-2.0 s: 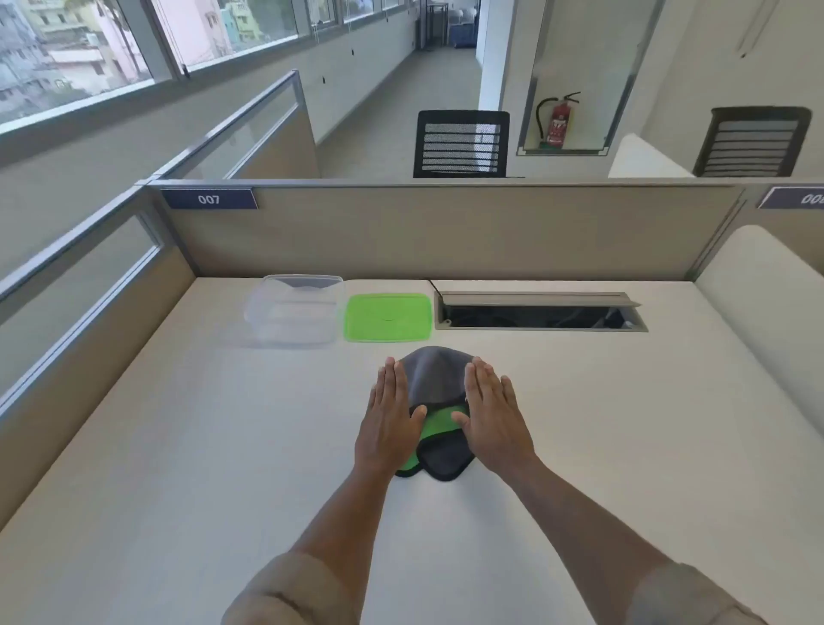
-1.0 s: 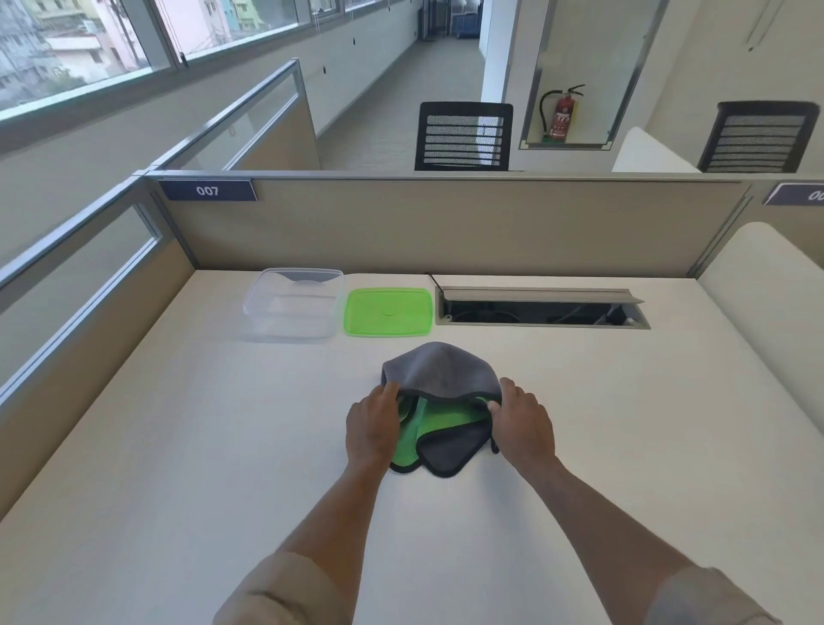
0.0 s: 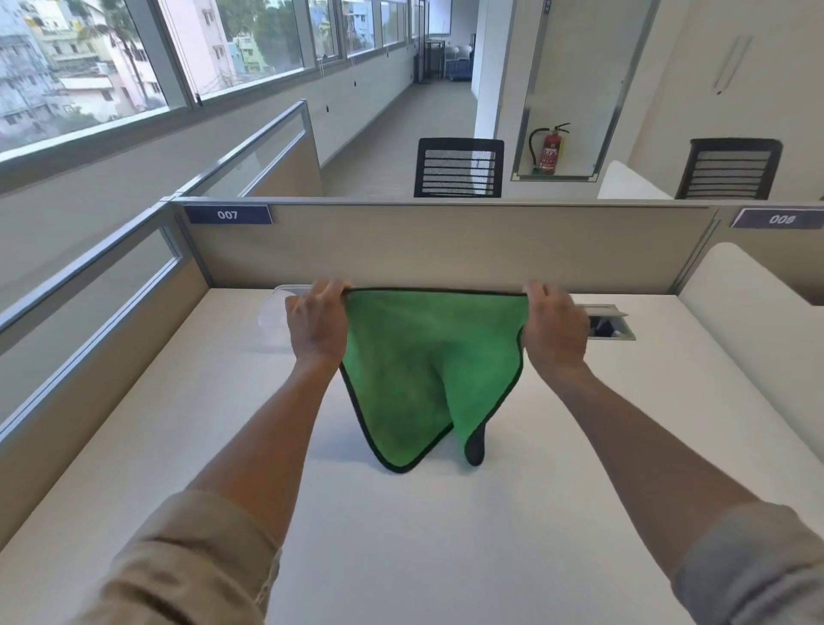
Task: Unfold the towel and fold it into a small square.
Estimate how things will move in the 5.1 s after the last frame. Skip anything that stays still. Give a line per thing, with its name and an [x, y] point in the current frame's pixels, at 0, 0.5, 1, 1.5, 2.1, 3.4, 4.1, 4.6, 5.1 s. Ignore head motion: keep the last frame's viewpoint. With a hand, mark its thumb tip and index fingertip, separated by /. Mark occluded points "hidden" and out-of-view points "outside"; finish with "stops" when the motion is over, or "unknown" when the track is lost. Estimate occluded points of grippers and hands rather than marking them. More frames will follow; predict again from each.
green and grey towel: [431, 367] [426, 336] [423, 454] [423, 458] [420, 445] [421, 443] [424, 439] [451, 436] [468, 438]
left hand: [335, 291]/[346, 289] [321, 282]/[319, 279] [329, 435]/[320, 442] [315, 437]/[314, 436] [323, 415]/[321, 415] [333, 415]/[325, 416] [332, 398]/[323, 406] [401, 365]/[392, 375] [482, 383]/[477, 391]
right hand: [554, 318]/[538, 300] [573, 313]/[556, 287] [541, 435]/[538, 434] [530, 436]/[529, 420] [509, 403]/[515, 384] [316, 498]/[334, 468] [347, 454]/[348, 437] [425, 444]/[418, 429] [510, 464]/[510, 447]

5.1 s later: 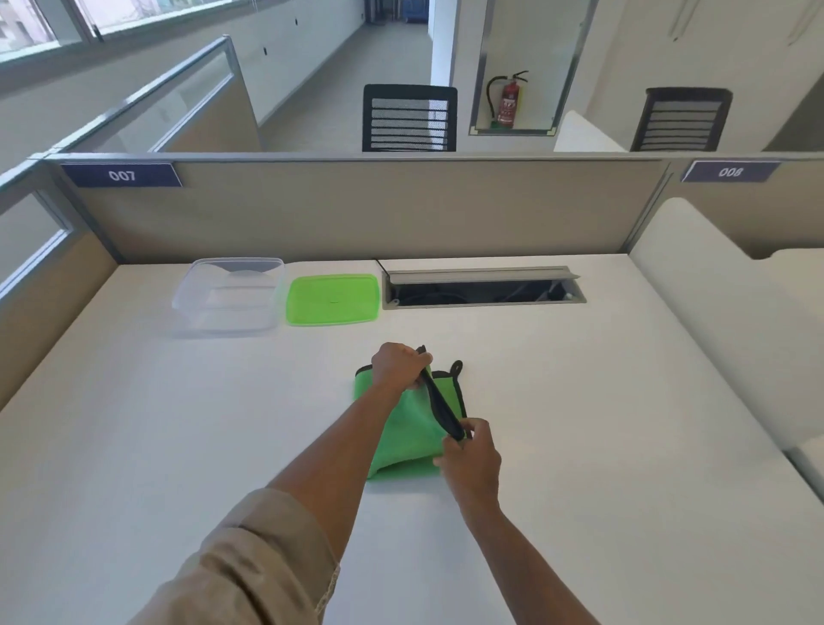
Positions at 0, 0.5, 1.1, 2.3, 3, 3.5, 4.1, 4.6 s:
green and grey towel: [412, 423] [421, 426] [419, 415] [413, 416] [416, 404] [412, 389] stops
left hand: [428, 362]/[422, 371] [435, 369]/[441, 386] [404, 429]/[383, 392] [382, 446]/[382, 438] [374, 426]/[369, 426] [360, 382]/[358, 403] [357, 384]/[358, 401] [357, 382]/[348, 402]
right hand: [456, 448]/[455, 429] [475, 461]/[479, 430] [425, 461]/[428, 422] [473, 469]/[450, 445] [457, 412]/[463, 397] [451, 370]/[463, 366] [457, 373]/[463, 375] [454, 372]/[465, 383]

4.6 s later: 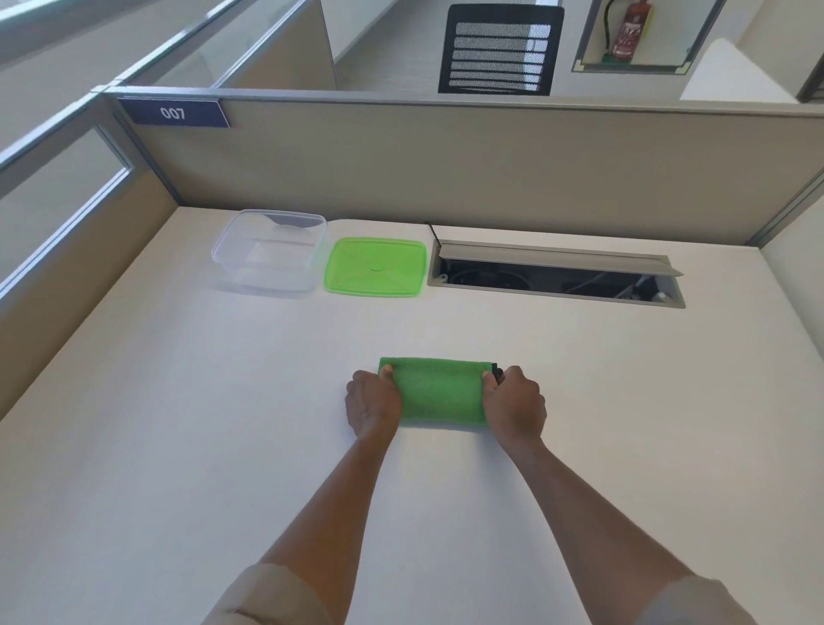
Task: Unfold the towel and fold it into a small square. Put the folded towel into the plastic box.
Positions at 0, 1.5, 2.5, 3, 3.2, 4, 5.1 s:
green and grey towel: [439, 392] [420, 400] [287, 331] [247, 232] [253, 218] [268, 244] [274, 248]
left hand: [381, 367]/[371, 386] [390, 380]/[389, 389] [253, 319]/[259, 327] [218, 218]/[211, 237] [225, 204]/[218, 210] [253, 237]/[239, 222] [253, 240]/[246, 223]
right hand: [492, 374]/[504, 388] [463, 379]/[475, 396] [338, 323]/[354, 321] [296, 226]/[307, 227] [296, 212]/[313, 213] [307, 233]/[314, 228] [312, 241]/[317, 235]

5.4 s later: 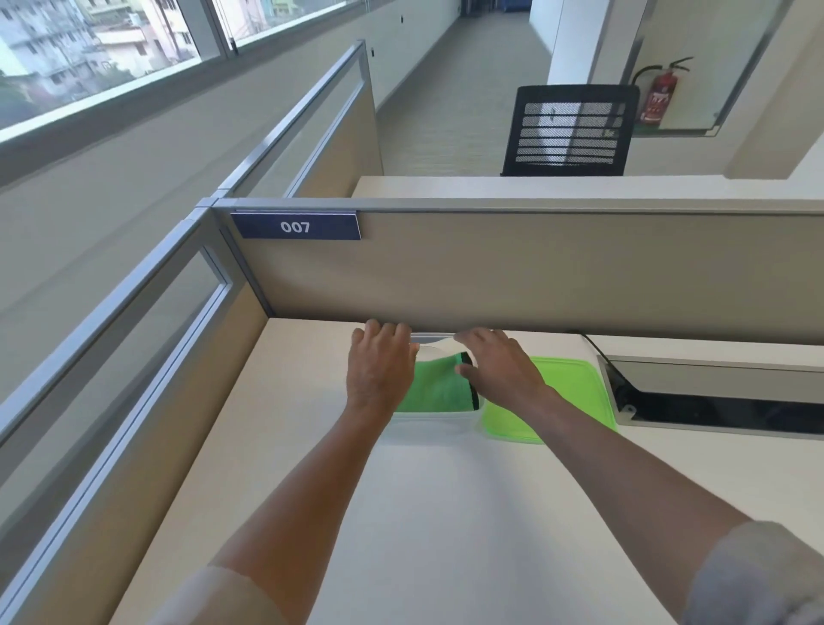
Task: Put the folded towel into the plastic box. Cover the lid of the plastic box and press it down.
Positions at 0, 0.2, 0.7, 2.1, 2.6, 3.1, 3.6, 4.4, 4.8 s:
green plastic lid: [554, 397] [554, 397] [554, 397] [592, 408] [574, 401] [464, 384] [421, 370] stops
left hand: [415, 347]/[404, 348] [451, 360]/[445, 367] [518, 446]/[524, 430] [527, 437]/[538, 415] [511, 433]/[507, 365] [417, 419]/[380, 358] [388, 378]/[351, 347] [393, 374]/[361, 349] [394, 375]/[362, 346]
right hand: [463, 365]/[461, 336] [491, 368]/[489, 339] [578, 431]/[576, 399] [705, 433]/[685, 419] [671, 382]/[673, 368] [536, 337]/[544, 329] [466, 356]/[479, 335] stops

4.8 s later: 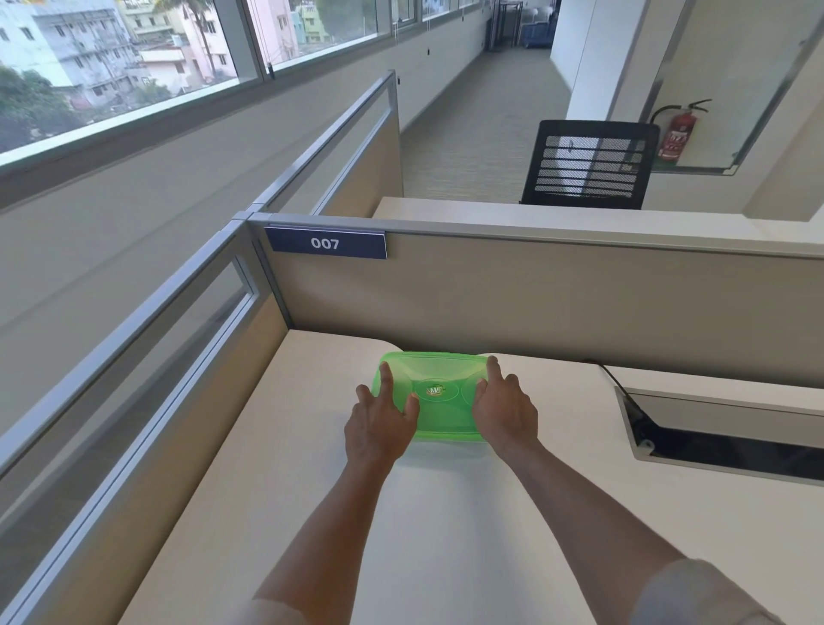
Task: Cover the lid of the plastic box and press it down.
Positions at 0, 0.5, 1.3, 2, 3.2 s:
left hand: [412, 393]/[381, 362] [411, 391]/[375, 352] [406, 388]/[375, 356] [434, 398]/[417, 365] [430, 395]/[414, 357]
right hand: [484, 381]/[495, 358] [484, 383]/[495, 358] [479, 383]/[496, 359] [449, 392]/[464, 361] [458, 397]/[472, 363]

